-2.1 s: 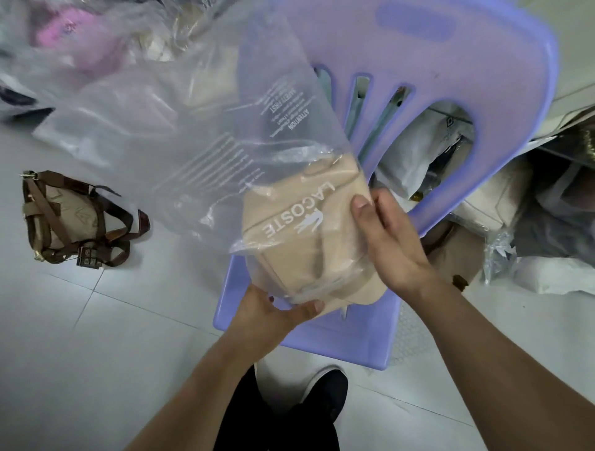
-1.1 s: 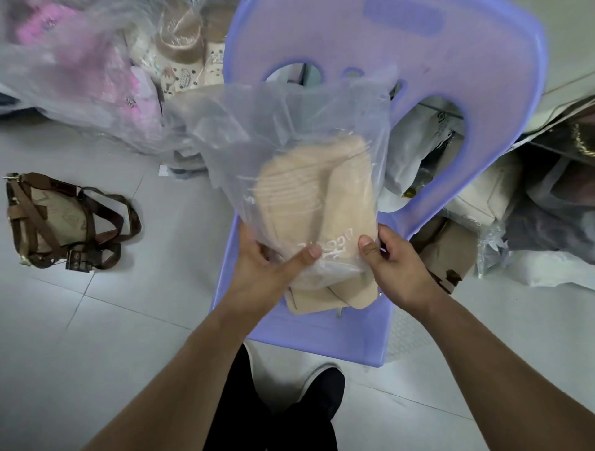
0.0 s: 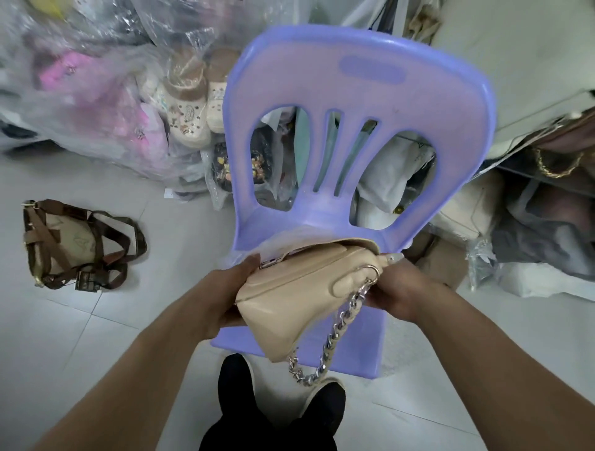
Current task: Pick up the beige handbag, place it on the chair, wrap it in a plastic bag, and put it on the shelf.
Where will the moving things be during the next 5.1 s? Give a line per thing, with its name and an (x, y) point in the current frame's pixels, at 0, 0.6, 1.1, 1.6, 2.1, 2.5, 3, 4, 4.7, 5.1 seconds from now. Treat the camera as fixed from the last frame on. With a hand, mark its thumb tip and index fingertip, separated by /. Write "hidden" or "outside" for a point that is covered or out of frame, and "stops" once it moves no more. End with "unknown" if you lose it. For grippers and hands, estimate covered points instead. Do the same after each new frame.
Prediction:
beige handbag with chain strap: (307, 293) (269, 252) (279, 252) (267, 221) (277, 230) (288, 252) (291, 261) (318, 239) (317, 240) (328, 227)
clear Lacoste plastic bag: (284, 244) (325, 248) (324, 254) (268, 286) (268, 291) (273, 315) (265, 328) (282, 290) (284, 302) (306, 281)
left hand: (262, 256)/(268, 273) (232, 282)/(239, 272) (234, 268)/(242, 258) (225, 253)/(235, 253) (214, 250)/(216, 257) (224, 242)/(211, 222) (229, 251)/(226, 215) (254, 221)/(245, 195) (320, 267)/(293, 205) (304, 264)/(296, 204)
right hand: (344, 269)/(340, 264) (327, 238)/(331, 227) (331, 248)/(288, 267) (301, 250)/(305, 253) (313, 282)/(306, 282) (304, 286)/(300, 292) (303, 312)/(265, 280) (306, 304)/(320, 289) (319, 297)/(316, 279) (349, 274)/(354, 262)

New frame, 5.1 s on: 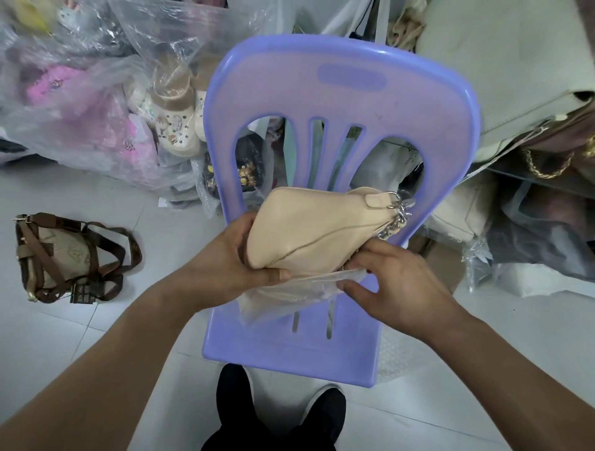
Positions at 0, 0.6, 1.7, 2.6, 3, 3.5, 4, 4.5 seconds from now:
beige handbag with chain strap: (314, 237) (301, 256) (298, 261) (298, 229) (290, 196) (286, 191) (281, 196) (304, 206)
clear Lacoste plastic bag: (293, 293) (316, 293) (320, 294) (299, 257) (300, 207) (293, 195) (291, 191) (313, 214)
left hand: (290, 276)/(281, 215) (273, 302)/(262, 233) (255, 291)/(262, 270) (216, 205)/(232, 203) (192, 140)/(209, 144) (175, 134)/(194, 139) (170, 116)/(180, 114) (403, 182)/(408, 154)
right hand: (337, 285)/(342, 272) (387, 255)/(379, 252) (368, 231)/(366, 246) (395, 221)/(390, 211) (436, 172)/(431, 159) (377, 168)/(381, 146) (387, 154)/(385, 157) (397, 179)/(409, 150)

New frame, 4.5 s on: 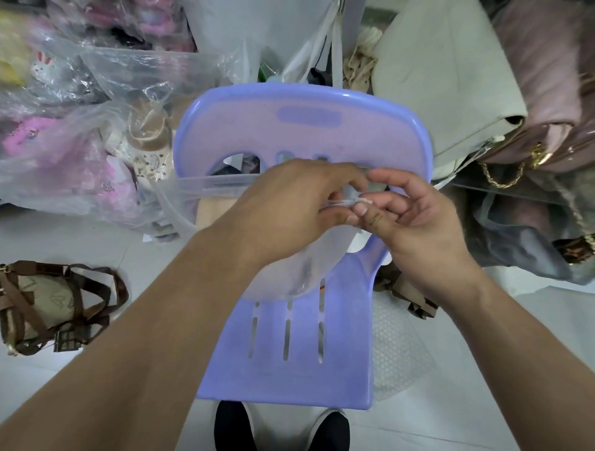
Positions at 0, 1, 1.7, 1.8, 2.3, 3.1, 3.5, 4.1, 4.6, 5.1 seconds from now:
beige handbag with chain strap: (274, 240) (261, 241) (265, 258) (260, 259) (252, 275) (257, 270) (261, 269) (248, 249) (266, 263) (363, 289)
clear Lacoste plastic bag: (284, 246) (271, 245) (279, 260) (275, 261) (265, 279) (271, 270) (271, 268) (253, 250) (270, 260) (358, 289)
left hand: (362, 211)/(366, 183) (323, 193)/(314, 200) (285, 211)/(280, 215) (282, 206)/(278, 212) (284, 240)/(287, 224) (275, 215)/(286, 214) (303, 222)/(301, 216) (162, 233)/(160, 231) (201, 241)/(207, 263) (356, 302)/(359, 319)
right hand: (359, 207)/(367, 179) (361, 203)/(356, 198) (344, 214)/(342, 219) (343, 212)/(340, 218) (292, 244)/(292, 237) (306, 222)/(300, 225) (308, 221)/(305, 221) (323, 209)/(319, 211) (311, 197)/(311, 235) (339, 267)/(369, 254)

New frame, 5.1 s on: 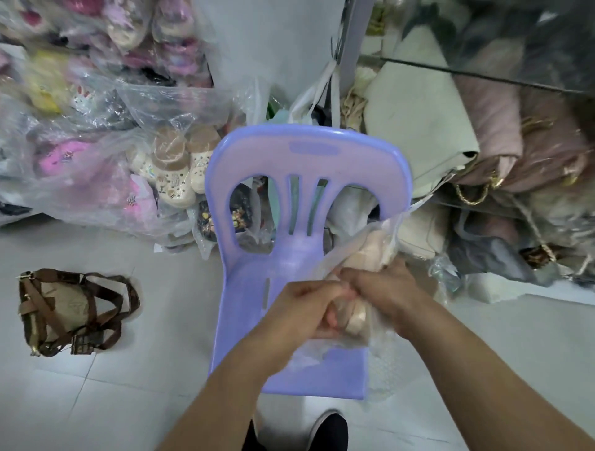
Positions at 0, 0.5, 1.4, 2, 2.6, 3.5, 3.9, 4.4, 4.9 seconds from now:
beige handbag with chain strap: (358, 284) (503, 170) hidden hidden outside outside outside outside outside
clear Lacoste plastic bag: (353, 284) (500, 185) hidden hidden outside outside outside outside outside
left hand: (352, 292)/(355, 305) (300, 73)/(239, 162) unknown
right hand: (338, 267)/(362, 258) outside unknown

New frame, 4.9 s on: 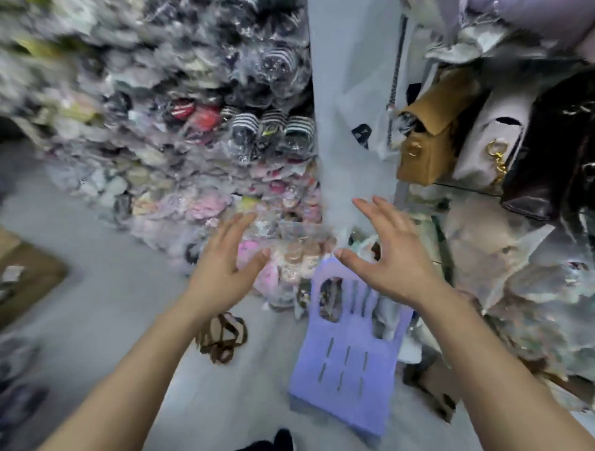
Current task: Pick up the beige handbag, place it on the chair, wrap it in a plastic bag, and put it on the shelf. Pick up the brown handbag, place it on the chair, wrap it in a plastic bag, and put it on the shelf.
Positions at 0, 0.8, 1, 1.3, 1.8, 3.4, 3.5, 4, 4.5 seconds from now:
brown letter-print handbag: (218, 337) (218, 337) (218, 337) (218, 337) (218, 329) (298, 338) (313, 345) (351, 357) (340, 381)
left hand: (267, 248)/(255, 210) (136, 287)/(126, 282) (153, 291)/(143, 287) (175, 320)/(165, 318) (187, 334)/(177, 334) (273, 279)/(282, 284) (294, 286)/(301, 289) (345, 306)/(345, 312) (328, 330)/(322, 336)
right hand: (338, 250)/(354, 199) (165, 264)/(187, 245) (171, 277)/(188, 258) (181, 309)/(196, 292) (188, 329)/(211, 318) (296, 311)/(288, 301) (311, 316)/(305, 307) (370, 327)/(367, 321) (352, 350)/(352, 340)

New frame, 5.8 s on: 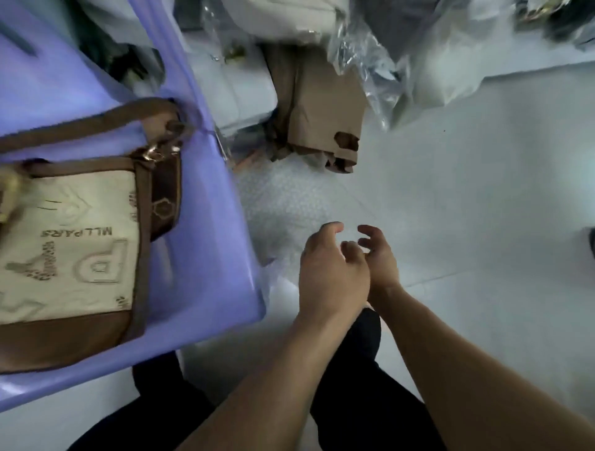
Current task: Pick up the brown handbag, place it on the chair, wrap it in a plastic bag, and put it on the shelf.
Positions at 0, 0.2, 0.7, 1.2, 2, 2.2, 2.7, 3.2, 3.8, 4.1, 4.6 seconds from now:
brown letter-print handbag: (60, 260) (60, 260) (60, 260) (60, 260) (60, 260) (60, 260) (60, 260) (60, 260) (51, 251) (75, 251) (58, 302)
patterned plastic bag with orange edge: (288, 209) (288, 209) (292, 209) (337, 198) (156, 314) (14, 326) outside outside outside hidden outside
left hand: (349, 239)/(342, 217) (326, 249)/(313, 236) (305, 260)/(291, 250) (350, 212)/(305, 217) (63, 166)/(88, 93) outside outside outside outside outside outside
right hand: (343, 245)/(356, 228) (336, 245)/(350, 224) (327, 264)/(318, 228) (380, 235)/(367, 223) (348, 218)/(383, 246) (262, 216)/(331, 238) (114, 219)/(132, 204) outside outside outside outside

